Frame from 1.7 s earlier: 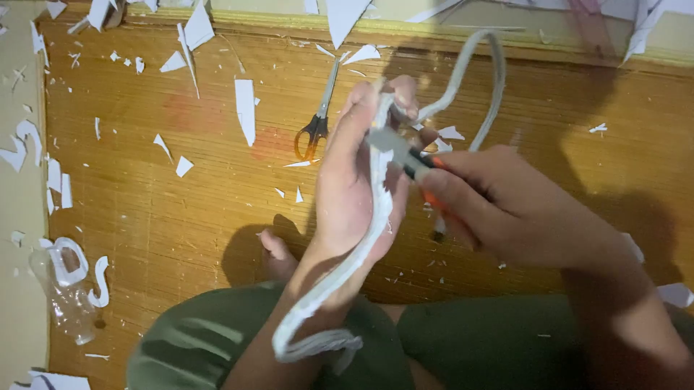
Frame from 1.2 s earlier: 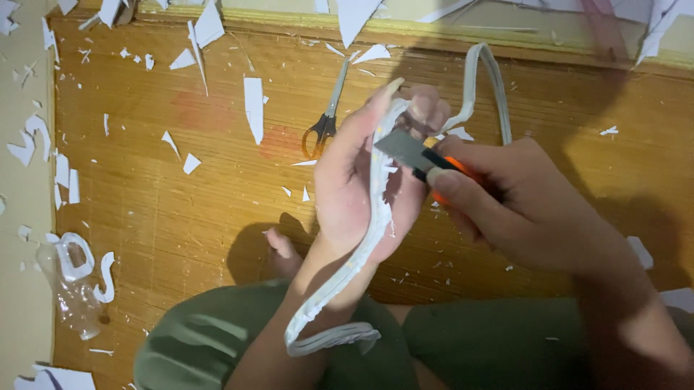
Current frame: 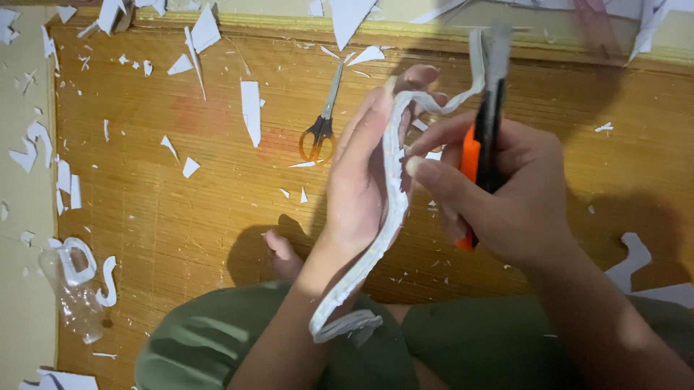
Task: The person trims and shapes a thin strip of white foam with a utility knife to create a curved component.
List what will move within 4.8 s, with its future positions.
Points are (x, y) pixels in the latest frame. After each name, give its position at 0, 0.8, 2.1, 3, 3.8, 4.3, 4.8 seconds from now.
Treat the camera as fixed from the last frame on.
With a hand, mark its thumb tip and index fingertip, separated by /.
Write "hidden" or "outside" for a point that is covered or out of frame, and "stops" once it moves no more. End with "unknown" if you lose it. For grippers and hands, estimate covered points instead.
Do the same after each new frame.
long white flexible strip: (393, 126) (392, 125) (402, 129) (368, 109) (366, 122) (361, 128) (351, 126)
orange and black utility knife: (483, 141) (458, 137) (466, 131) (425, 162) (422, 179) (412, 182) (403, 179)
left hand: (382, 105)/(430, 76) (378, 107)/(410, 99) (388, 112)/(418, 105) (358, 83)/(414, 80) (360, 92)/(416, 83) (361, 93)/(399, 90) (347, 99)/(362, 117)
right hand: (423, 178)/(421, 151) (405, 165)/(413, 165) (410, 168)/(416, 153) (421, 188)/(445, 220) (413, 203)/(453, 222) (403, 202)/(431, 218) (395, 197)/(408, 217)

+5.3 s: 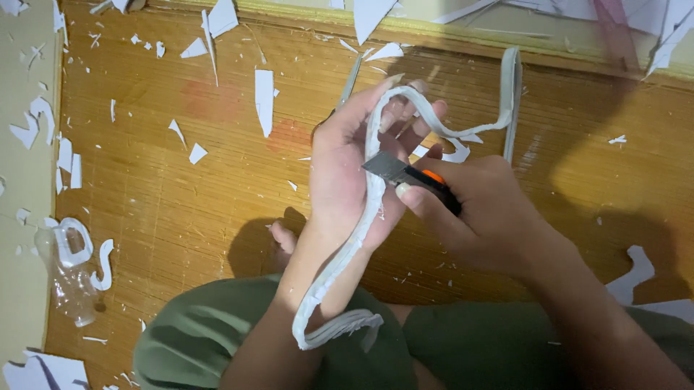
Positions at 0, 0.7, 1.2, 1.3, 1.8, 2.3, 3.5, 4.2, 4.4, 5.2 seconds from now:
long white flexible strip: (373, 124) (379, 127) (389, 132) (387, 131) (387, 126) (363, 120) (412, 114) (417, 125) (414, 123) (385, 115)
orange and black utility knife: (421, 181) (422, 182) (424, 187) (425, 189) (427, 209) (441, 175) (457, 159) (469, 152) (458, 172) (485, 173)
left hand: (374, 90)/(408, 86) (389, 97)/(421, 94) (397, 103)/(436, 98) (399, 102)/(432, 98) (381, 88)/(422, 81) (357, 82)/(399, 75) (420, 92)/(420, 133) (415, 92)/(414, 140) (406, 94)/(420, 141) (370, 77)/(388, 138)
right hand: (413, 198)/(427, 211) (417, 198)/(417, 207) (418, 204)/(431, 227) (418, 207)/(439, 233) (403, 257)/(436, 247) (413, 194)/(429, 221) (415, 161)/(446, 179) (418, 159)/(431, 166) (413, 164)/(423, 167) (431, 168)/(441, 124)

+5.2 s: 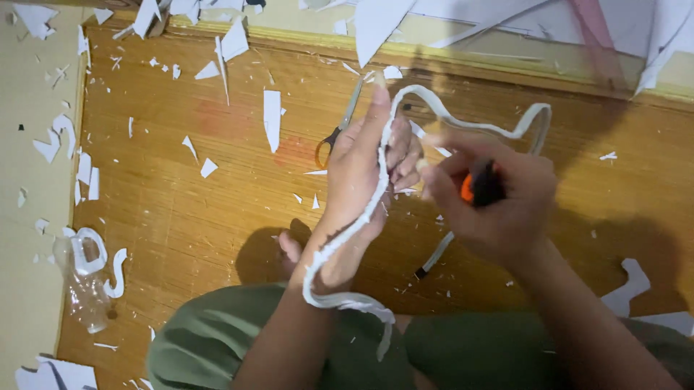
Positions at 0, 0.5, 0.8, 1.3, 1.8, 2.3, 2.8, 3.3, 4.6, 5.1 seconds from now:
long white flexible strip: (387, 128) (357, 130) (376, 136) (380, 130) (376, 129) (372, 125) (366, 127) (322, 115) (357, 76) (309, 47)
orange and black utility knife: (481, 182) (444, 233) (416, 222) (425, 191) (396, 209) (385, 223) (379, 228) (387, 233) (525, 105) (410, 206)
left hand: (373, 94)/(390, 149) (352, 85)/(348, 158) (373, 97)/(380, 147) (379, 91)/(385, 128) (371, 94)/(390, 109) (362, 87)/(377, 121) (356, 91)/(375, 108) (289, 81)/(318, 116) (343, 103)/(388, 111) (327, 80)/(356, 88)
right hand: (430, 178)/(440, 136) (421, 268)/(432, 254) (407, 234)/(410, 227) (417, 201)/(438, 195) (383, 215)/(424, 232) (375, 236)/(410, 224) (367, 242)/(398, 244) (351, 282)/(355, 251) (473, 104)/(489, 128) (406, 214)/(423, 202)

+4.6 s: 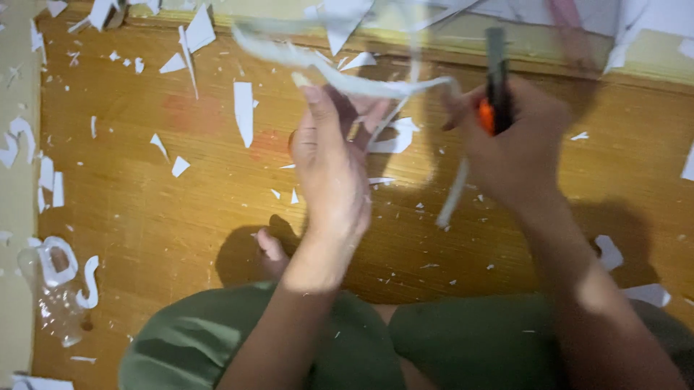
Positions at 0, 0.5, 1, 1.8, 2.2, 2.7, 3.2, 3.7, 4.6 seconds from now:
long white flexible strip: (325, 71) (273, 43) (353, 82) (390, 65) (396, 45) (393, 52) (320, 101) (333, 147) (320, 144)
orange and black utility knife: (496, 95) (388, 202) (412, 187) (421, 143) (440, 113) (469, 136) (428, 164) (475, 121) (431, 131)
left hand: (310, 100)/(359, 107) (295, 77)/(326, 85) (332, 104)/(339, 155) (358, 138)/(374, 165) (357, 107)/(389, 146) (414, 133)/(425, 117) (290, 76)/(364, 98) (356, 129)/(418, 88) (333, 123)/(384, 75)
right hand: (446, 97)/(463, 120) (385, 210)/(400, 197) (398, 198)/(403, 186) (411, 156)/(408, 152) (431, 124)/(419, 137) (410, 136)/(433, 106) (443, 174)/(428, 140) (469, 128)/(470, 99) (415, 129)/(412, 153)

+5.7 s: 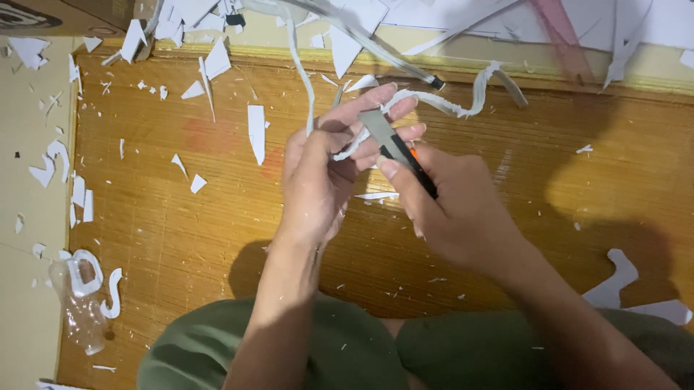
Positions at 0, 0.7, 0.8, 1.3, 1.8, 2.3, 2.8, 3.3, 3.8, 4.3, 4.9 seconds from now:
long white flexible strip: (338, 156) (342, 155) (344, 154) (348, 154) (370, 172) (376, 172) (384, 174) (361, 161) (365, 163) (372, 162) (375, 164)
orange and black utility knife: (402, 155) (423, 129) (421, 129) (422, 131) (467, 124) (452, 120) (442, 121) (453, 118) (427, 133) (429, 132) (421, 134)
left hand: (347, 140)/(387, 93) (350, 143)/(383, 93) (351, 144)/(379, 94) (346, 144)/(375, 95) (369, 159)/(394, 99) (376, 157)/(406, 116) (376, 162)/(410, 127) (361, 150)/(400, 124) (370, 152)/(397, 99) (376, 145)/(403, 106) (376, 150)/(409, 132)
right hand: (391, 175)/(399, 202) (411, 146)/(417, 184) (410, 147)/(416, 183) (408, 150)/(408, 172) (413, 138)/(422, 122) (415, 138)/(423, 137) (416, 148)/(423, 154) (417, 140)/(421, 141) (414, 144)/(413, 171) (417, 144)/(413, 163) (415, 147)/(420, 182)

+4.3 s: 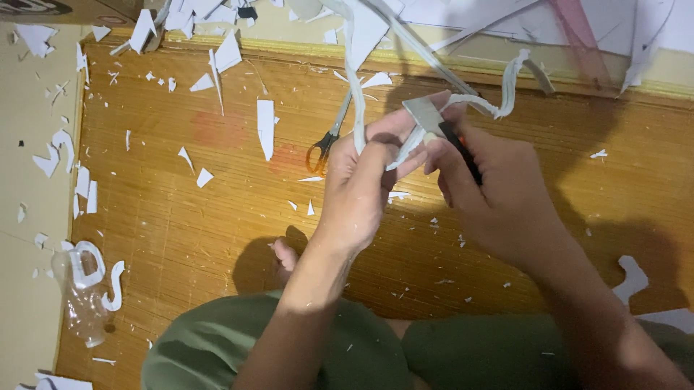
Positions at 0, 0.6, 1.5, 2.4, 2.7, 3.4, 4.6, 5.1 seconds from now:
long white flexible strip: (389, 167) (392, 169) (390, 167) (242, 129) (275, 97) (350, 142) (372, 149) (370, 160)
orange and black utility knife: (449, 139) (441, 140) (439, 141) (472, 148) (430, 197) (418, 190) (398, 195) (385, 204)
left hand: (394, 149)/(424, 112) (394, 154)/(428, 138) (392, 151)/(416, 135) (193, 137)/(319, 115) (269, 103)/(315, 126) (341, 108)/(350, 159) (377, 109)/(367, 156) (380, 116)/(367, 154)
right hand: (437, 151)/(431, 169) (434, 153)/(436, 189) (432, 153)/(434, 189) (431, 174)/(434, 146) (396, 231)/(392, 220) (408, 205)/(411, 210) (397, 205)/(403, 228) (386, 216)/(392, 230)

